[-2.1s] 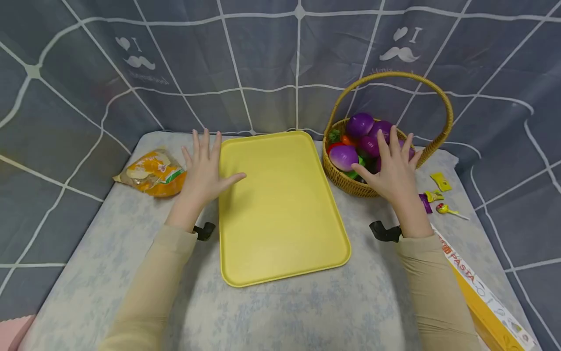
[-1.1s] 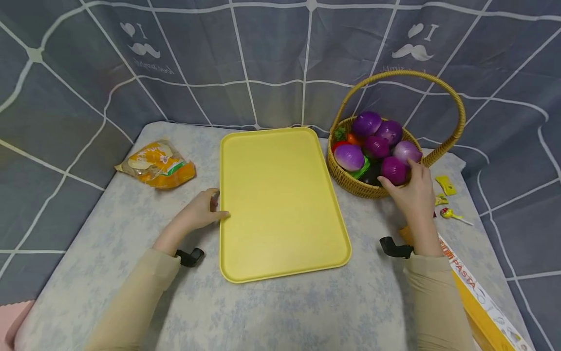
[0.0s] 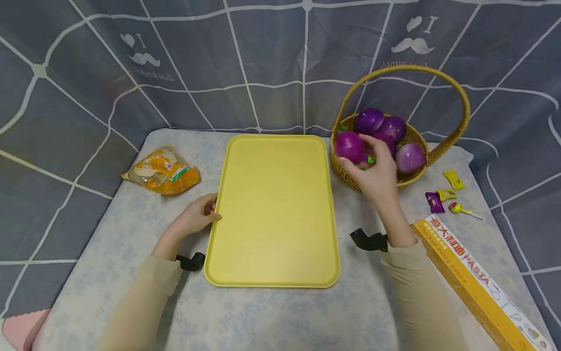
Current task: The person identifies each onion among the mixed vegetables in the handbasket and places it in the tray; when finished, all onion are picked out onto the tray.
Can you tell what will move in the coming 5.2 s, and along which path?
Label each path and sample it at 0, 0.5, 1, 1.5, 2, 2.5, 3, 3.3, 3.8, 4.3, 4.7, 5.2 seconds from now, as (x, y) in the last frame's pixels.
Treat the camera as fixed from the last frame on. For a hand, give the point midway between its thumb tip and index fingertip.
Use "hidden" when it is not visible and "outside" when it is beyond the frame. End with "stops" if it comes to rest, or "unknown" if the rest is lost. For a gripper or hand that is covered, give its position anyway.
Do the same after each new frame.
magenta onion: (350, 147) (258, 163) stops
light violet onion: (352, 156) (352, 156) (352, 156) (352, 156) (353, 155) (353, 156) (346, 149) (307, 150) (285, 162) (283, 166) stops
right hand: (346, 147) (255, 164) (257, 160) (337, 146) (357, 150) (353, 151) (344, 145) (306, 148) (281, 158) (282, 157) (329, 148) (399, 143)

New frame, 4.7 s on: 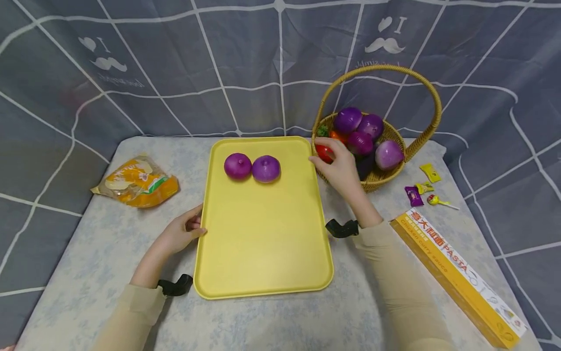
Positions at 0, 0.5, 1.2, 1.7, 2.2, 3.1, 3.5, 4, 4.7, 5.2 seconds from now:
pale lilac and white onion: (389, 155) (388, 151) (386, 150) (382, 147) (329, 149) (291, 178) stops
magenta onion: (360, 142) (360, 142) (360, 142) (360, 142) (360, 142) (360, 142) (360, 142) (358, 142) (359, 140) (304, 154)
right hand: (309, 149) (375, 141) (381, 147) (379, 144) (329, 149) (296, 174) (338, 140) (360, 137) (360, 140) (307, 154)

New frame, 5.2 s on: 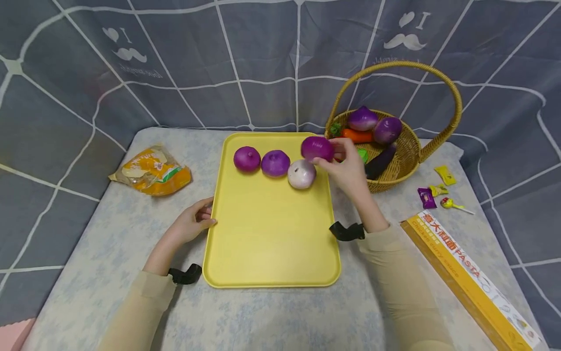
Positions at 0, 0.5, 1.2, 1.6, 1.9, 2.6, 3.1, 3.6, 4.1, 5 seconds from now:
magenta onion: (317, 149) (251, 190) stops
dark purple onion: (387, 130) (387, 130) (387, 130) (387, 130) (387, 129) (387, 128) (386, 130) (386, 131) (381, 131) (281, 195)
right hand: (319, 150) (252, 189) (254, 186) (314, 140) (373, 119) (386, 121) (385, 122) (383, 126) (379, 122) (274, 195)

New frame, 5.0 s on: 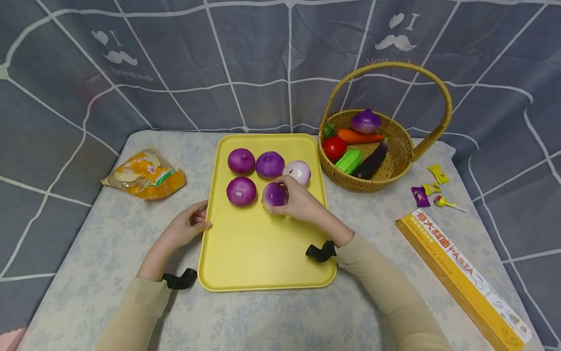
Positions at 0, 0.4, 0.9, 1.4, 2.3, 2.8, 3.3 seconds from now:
pointed violet onion: (366, 122) (366, 122) (366, 122) (363, 122) (361, 121) (360, 122) (351, 123)
right hand: (269, 196) (264, 197) (267, 194) (346, 118) (366, 123) (362, 120) (352, 124)

